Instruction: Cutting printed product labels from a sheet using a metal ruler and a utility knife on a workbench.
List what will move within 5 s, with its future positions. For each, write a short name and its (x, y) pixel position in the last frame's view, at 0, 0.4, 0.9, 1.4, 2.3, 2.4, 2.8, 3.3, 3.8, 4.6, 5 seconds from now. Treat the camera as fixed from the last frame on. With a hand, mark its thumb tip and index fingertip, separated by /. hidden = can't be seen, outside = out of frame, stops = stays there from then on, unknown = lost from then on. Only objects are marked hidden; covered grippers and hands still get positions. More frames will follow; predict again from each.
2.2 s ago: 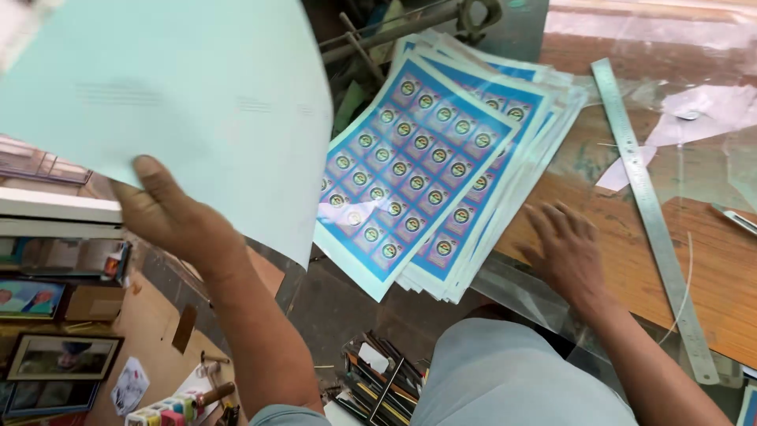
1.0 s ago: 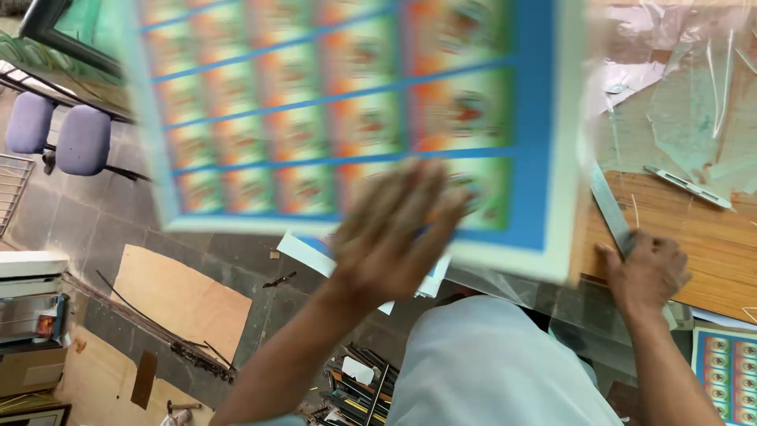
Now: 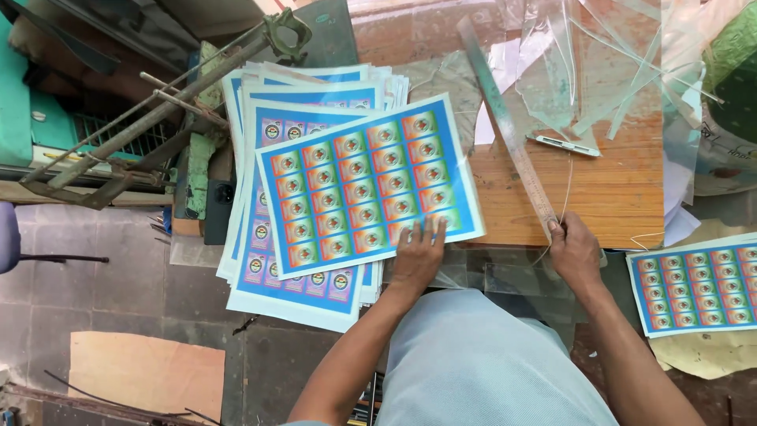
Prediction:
blue sheet of orange-green labels: (364, 186) (378, 189) (392, 188) (383, 193) stops
long metal ruler: (511, 136) (482, 139) (482, 166) (487, 158) (486, 155) (488, 159) (491, 157) (491, 168) (489, 168) (485, 170) (484, 172)
left hand: (433, 243)/(438, 218) (463, 209)/(458, 185) (489, 209)/(472, 145) (492, 213)/(472, 144) (484, 201)/(469, 137) (486, 203)/(470, 136) stops
right hand: (549, 224)/(557, 222) (503, 235)/(519, 212) (663, 305)/(662, 302) (554, 290)/(585, 268) (501, 267)/(513, 239) (503, 269)/(513, 242) stops

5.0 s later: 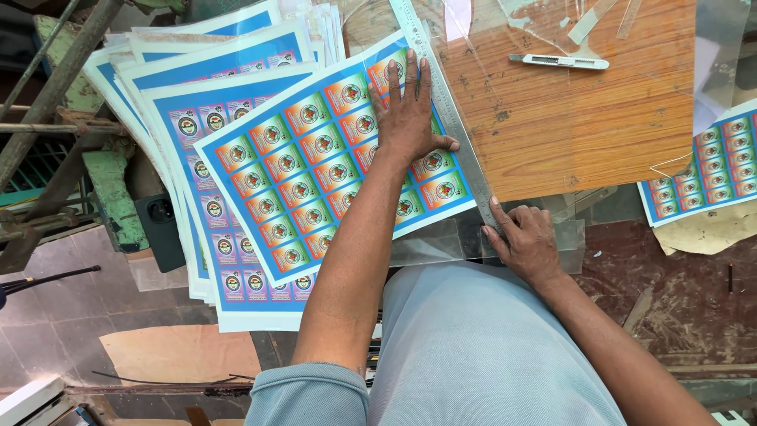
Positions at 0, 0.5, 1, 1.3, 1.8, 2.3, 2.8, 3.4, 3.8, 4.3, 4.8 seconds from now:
long metal ruler: (447, 116) (446, 117) (442, 118) (442, 118) (442, 118) (442, 118) (442, 118) (442, 118) (442, 118) (438, 113) (432, 108)
white utility knife: (562, 62) (562, 62) (549, 63) (510, 81) (431, 53) (435, 56) (458, 119) (492, 215) (503, 237) (562, 101) (562, 101)
left hand: (459, 156)/(423, 61) (458, 159)/(420, 63) (455, 158)/(415, 61) (455, 159)/(415, 61) (450, 157)/(416, 63) (450, 159)/(417, 65) (449, 154)/(417, 62) (453, 159)/(415, 62) (453, 160)/(414, 65) (455, 159)/(407, 68) (454, 161)/(406, 72)
right hand: (485, 231)/(491, 201) (486, 230)/(491, 198) (560, 78)/(561, 64) (507, 90)/(516, 74) (425, 67)/(425, 31) (426, 68)/(426, 35) (452, 134)/(448, 97) (492, 227)/(486, 193) (508, 255)/(504, 221) (523, 163)/(540, 134) (492, 156)/(501, 152)

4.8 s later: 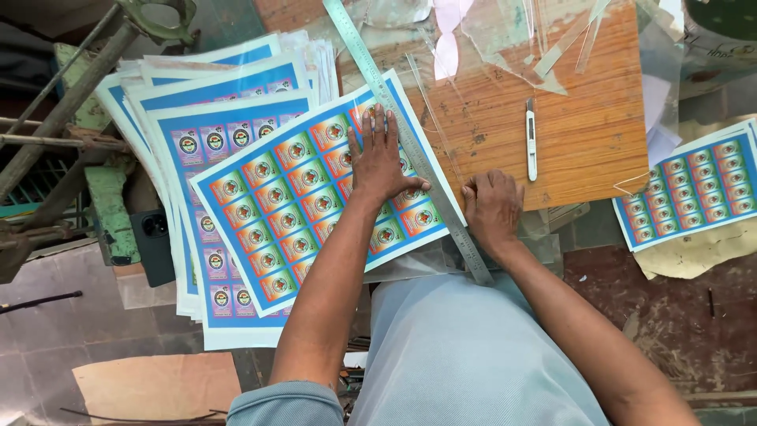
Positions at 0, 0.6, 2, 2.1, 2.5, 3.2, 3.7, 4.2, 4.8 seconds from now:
blue sheet of orange-green labels: (322, 195) (322, 195) (322, 195) (322, 195) (319, 196) (300, 123) (290, 138) (344, 178) (325, 193)
long metal ruler: (409, 144) (404, 134) (405, 139) (407, 143) (400, 135) (470, 114) (453, 114) (426, 127) (422, 132)
left hand: (429, 193)/(386, 112) (427, 188)/(384, 110) (418, 181)/(376, 106) (410, 162)/(376, 102) (327, 159)/(285, 114) (209, 130)/(202, 140) (224, 212)/(227, 210) (343, 277)/(340, 279) (424, 186)/(394, 143)
right hand: (464, 188)/(472, 185) (429, 139)/(437, 136) (611, 97)/(619, 89) (543, 135)/(557, 130) (450, 222)/(466, 213) (499, 206)/(508, 197) (474, 214)/(493, 193) (459, 220)/(473, 193) (472, 232)/(479, 203)

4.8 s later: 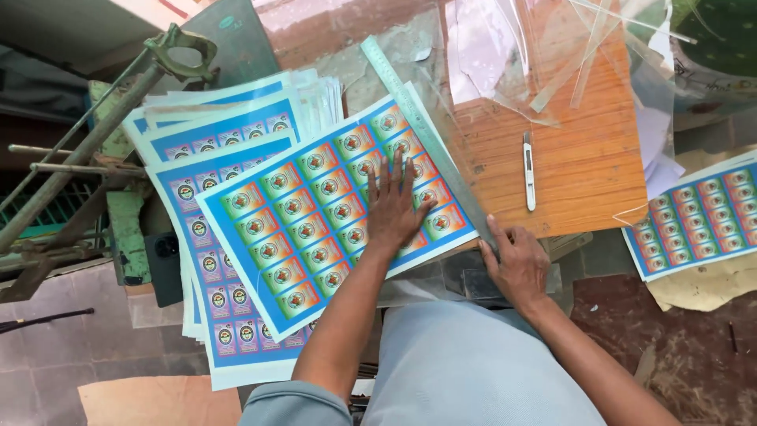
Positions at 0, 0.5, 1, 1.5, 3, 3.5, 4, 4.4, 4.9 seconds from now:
long metal ruler: (438, 154) (445, 140) (452, 159) (455, 161) (445, 167) stops
white utility knife: (529, 173) (529, 173) (529, 173) (529, 173) (550, 160) (432, 102) (429, 100) (447, 143) (492, 238)
left hand: (438, 204)/(411, 163) (453, 163)/(416, 98) (455, 167)/(417, 102) (456, 167)/(418, 100) (448, 184)/(415, 110) (446, 188)/(411, 113) (445, 187)/(412, 111) (444, 182)/(413, 109) (451, 186)/(412, 111)
right hand: (484, 248)/(491, 221) (489, 252)/(495, 226) (492, 254)/(496, 230) (491, 255)/(494, 229) (530, 161)/(548, 166) (429, 113)/(428, 85) (424, 115)/(421, 83) (446, 161)/(441, 126) (494, 248)/(487, 219)

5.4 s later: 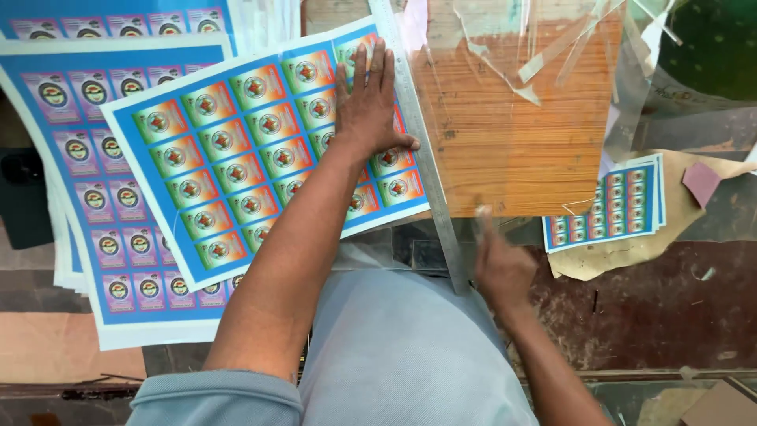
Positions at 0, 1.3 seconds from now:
white utility knife: (484, 231) (499, 179)
right hand: (482, 232)/(488, 203) (433, 147)/(448, 149)

